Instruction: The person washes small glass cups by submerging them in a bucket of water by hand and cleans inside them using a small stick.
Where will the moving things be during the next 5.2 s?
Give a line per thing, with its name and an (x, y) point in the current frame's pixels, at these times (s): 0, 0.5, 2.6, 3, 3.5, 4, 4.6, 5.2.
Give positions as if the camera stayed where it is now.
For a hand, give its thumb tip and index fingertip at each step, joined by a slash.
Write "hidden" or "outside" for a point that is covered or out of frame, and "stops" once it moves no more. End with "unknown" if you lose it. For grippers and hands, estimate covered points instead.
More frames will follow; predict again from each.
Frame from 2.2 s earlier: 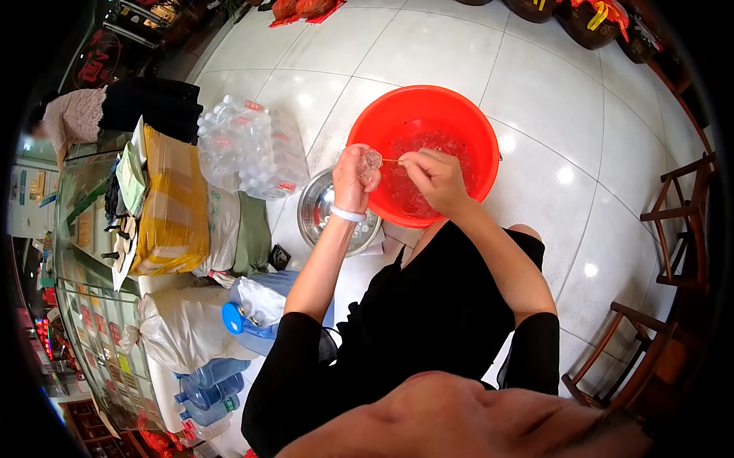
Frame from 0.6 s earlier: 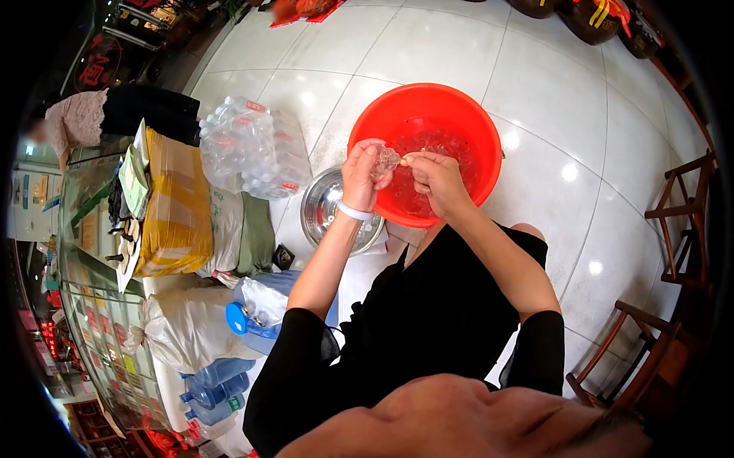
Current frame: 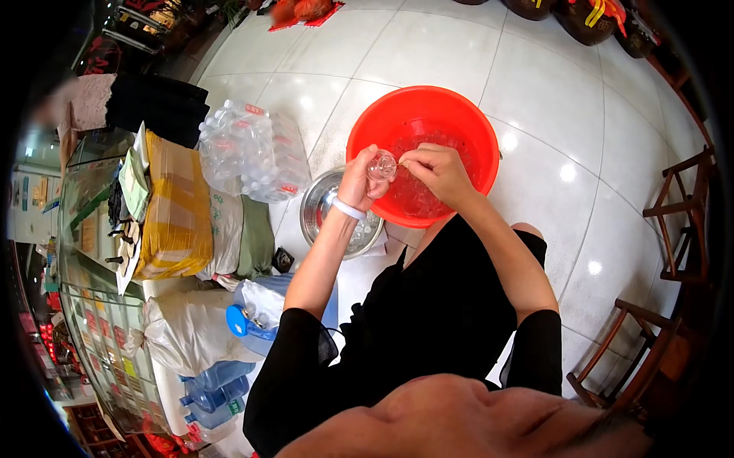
thin wooden stick: (398, 165) (398, 165) (456, 108) (457, 109) (455, 106) stops
small clear glass cup: (383, 166) (385, 168) (417, 177) (416, 177) (425, 164) hidden hidden hidden
left hand: (371, 146)/(388, 159) (374, 148)/(391, 165) (416, 185)/(423, 174) (416, 185)/(421, 174) (423, 163)/(430, 159) (411, 183)/(411, 169) (407, 200)/(405, 191) (404, 209)/(394, 202)
right hand: (411, 165)/(406, 164) (409, 169)/(409, 169) (477, 121)/(474, 115) (478, 121)/(474, 116) (475, 119)/(471, 114) (479, 116)/(476, 111) (470, 117)/(467, 113) (466, 121)/(463, 117)

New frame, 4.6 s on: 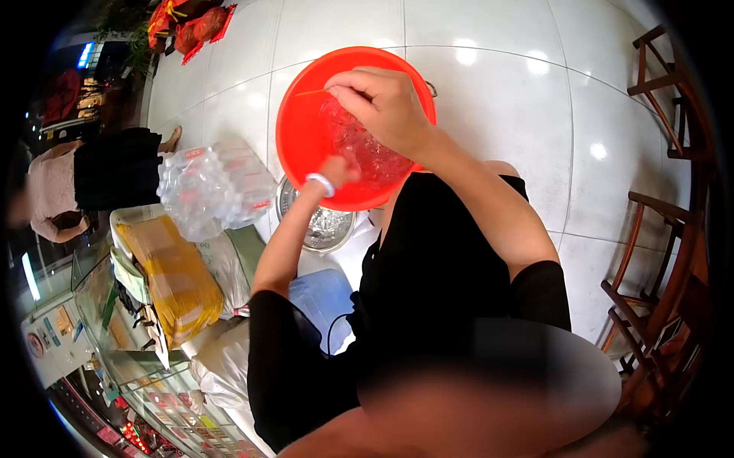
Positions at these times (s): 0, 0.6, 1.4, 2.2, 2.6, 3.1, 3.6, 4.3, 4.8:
thin wooden stick: (311, 92) (309, 97) (310, 100) (307, 98) (306, 96) (306, 97) (321, 114) (324, 125) (324, 141)
small clear glass cup: hidden hidden hidden hidden hidden (339, 133) (307, 135) (310, 132) (315, 143)
left hand: (357, 179)/(354, 169) (359, 187)/(348, 183) (351, 166)/(340, 166) (354, 159)/(353, 154) (360, 152)/(360, 148) (333, 129)/(348, 128) (288, 130)/(311, 123) (291, 131)/(308, 118) (295, 131)/(319, 135)
right hand: (339, 93)/(336, 89) (335, 101)/(333, 97) (337, 104)/(335, 101) (335, 99)/(332, 94) (333, 95)/(331, 91) (336, 96)/(332, 92) (340, 104)/(337, 102) (334, 118)/(330, 121) (335, 134)/(329, 130)

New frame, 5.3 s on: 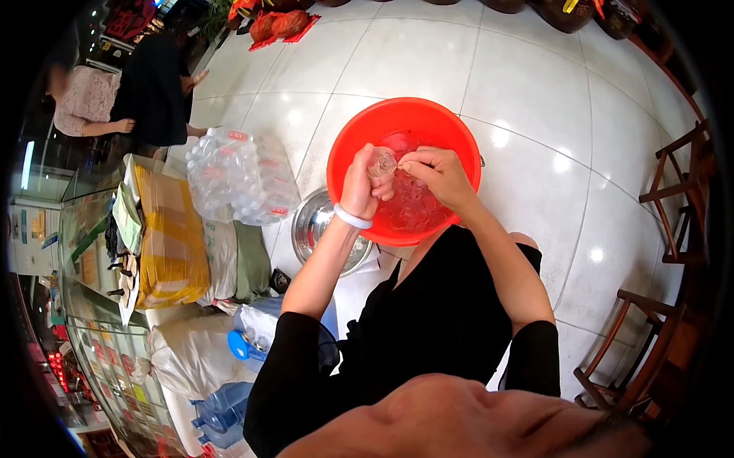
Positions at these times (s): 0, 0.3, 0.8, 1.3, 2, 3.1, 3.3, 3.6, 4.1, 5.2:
thin wooden stick: (393, 168) (398, 167) (397, 168) (396, 159) (398, 164) (398, 164) (403, 154) (428, 128) (434, 120) (431, 121)
left hand: (367, 146)/(389, 157) (374, 150)/(394, 163) (370, 149)/(393, 161) (362, 151)/(382, 154) (373, 151)/(393, 158) (371, 150)/(394, 158) (369, 149)/(387, 150) (382, 177)/(385, 165) (397, 194)/(400, 185) (411, 188)/(408, 183)
right hand: (409, 167)/(403, 167) (412, 164)/(406, 166) (411, 167)/(407, 163) (412, 161)/(406, 162) (412, 162)/(410, 162) (412, 163)/(405, 166) (419, 158)/(412, 159) (443, 135)/(439, 135) (452, 126)/(445, 125) (451, 128)/(445, 127)

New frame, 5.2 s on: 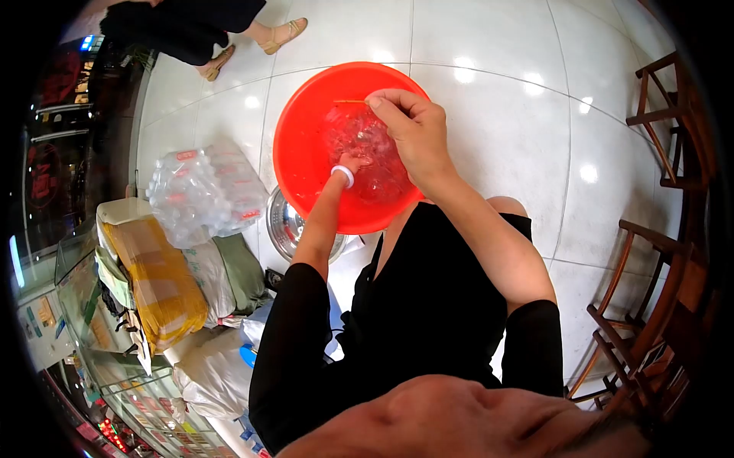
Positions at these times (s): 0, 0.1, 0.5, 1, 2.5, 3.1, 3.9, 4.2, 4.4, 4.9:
thin wooden stick: (350, 101) (348, 101) (350, 108) (348, 101) (335, 117) (334, 117) (338, 106) (335, 106) (332, 116) (324, 142)
small clear glass cup: hidden hidden hidden hidden hidden hidden (338, 143) (323, 147) (307, 162) (316, 167)
left hand: (370, 161)/(365, 154) (370, 157)/(368, 156) (375, 171)/(367, 171) (359, 182)/(354, 172) (360, 207)/(351, 197) (361, 201)/(353, 193) (354, 155)/(355, 146) (327, 139)/(348, 139) (294, 141)/(327, 145) (293, 145)/(327, 155)
right hand: (378, 103)/(370, 102) (375, 103)/(369, 102) (371, 106)/(365, 106) (372, 112)/(367, 109) (362, 115)/(355, 114) (361, 113)/(355, 111) (365, 104)/(358, 103) (362, 105)/(357, 104) (357, 112)/(352, 112) (344, 132)/(342, 133)

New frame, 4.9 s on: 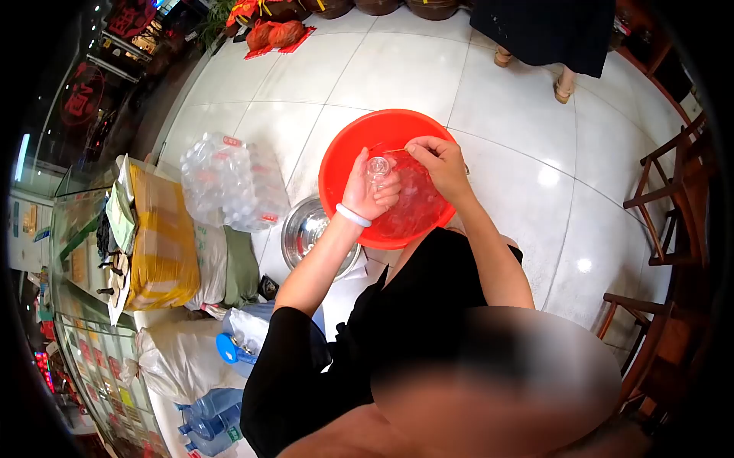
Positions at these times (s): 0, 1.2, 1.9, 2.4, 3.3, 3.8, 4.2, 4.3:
thin wooden stick: (396, 150) hidden hidden (323, 196) (350, 168) (354, 173) (358, 161) (357, 162)
small clear glass cup: (378, 169) (358, 205) (333, 153) (306, 211) (340, 171) stops
left hand: (365, 149)/(392, 162) (352, 193)/(360, 197) (310, 140)/(347, 146) (275, 189)/(319, 208) (322, 147)/(350, 161) (328, 149)/(351, 161) (331, 156)/(352, 160) (330, 158)/(354, 159)
right hand: (413, 147)/(409, 149) (398, 182)/(400, 182) (397, 152)/(397, 153) (339, 193)/(339, 190) (361, 165)/(359, 164) (366, 169)/(363, 168) (371, 161)/(367, 162) (370, 161)/(367, 163)

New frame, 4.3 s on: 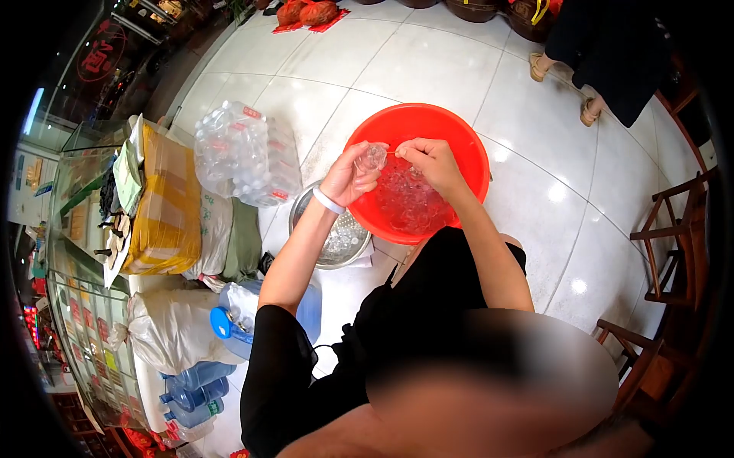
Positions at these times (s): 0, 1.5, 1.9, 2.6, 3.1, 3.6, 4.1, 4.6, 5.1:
thin wooden stick: (390, 152) (426, 130) (429, 122) (431, 125) (431, 126) (434, 121) (435, 126) stops
small clear glass cup: (372, 157) (397, 185) hidden hidden hidden (417, 169) hidden hidden hidden
left hand: (362, 144)/(386, 149) (402, 192)/(399, 180) (393, 194)/(391, 190) (404, 198)/(405, 186) (405, 195)/(406, 184) (413, 170)/(419, 161) (406, 199)/(401, 189) (411, 196)/(406, 187) (412, 197)/(406, 188)
right hand: (404, 154)/(400, 155) (443, 136)/(442, 134) (448, 130)/(445, 128) (450, 133)/(447, 131) (450, 133)/(447, 132) (452, 129)/(450, 127) (451, 133)/(450, 132) stops

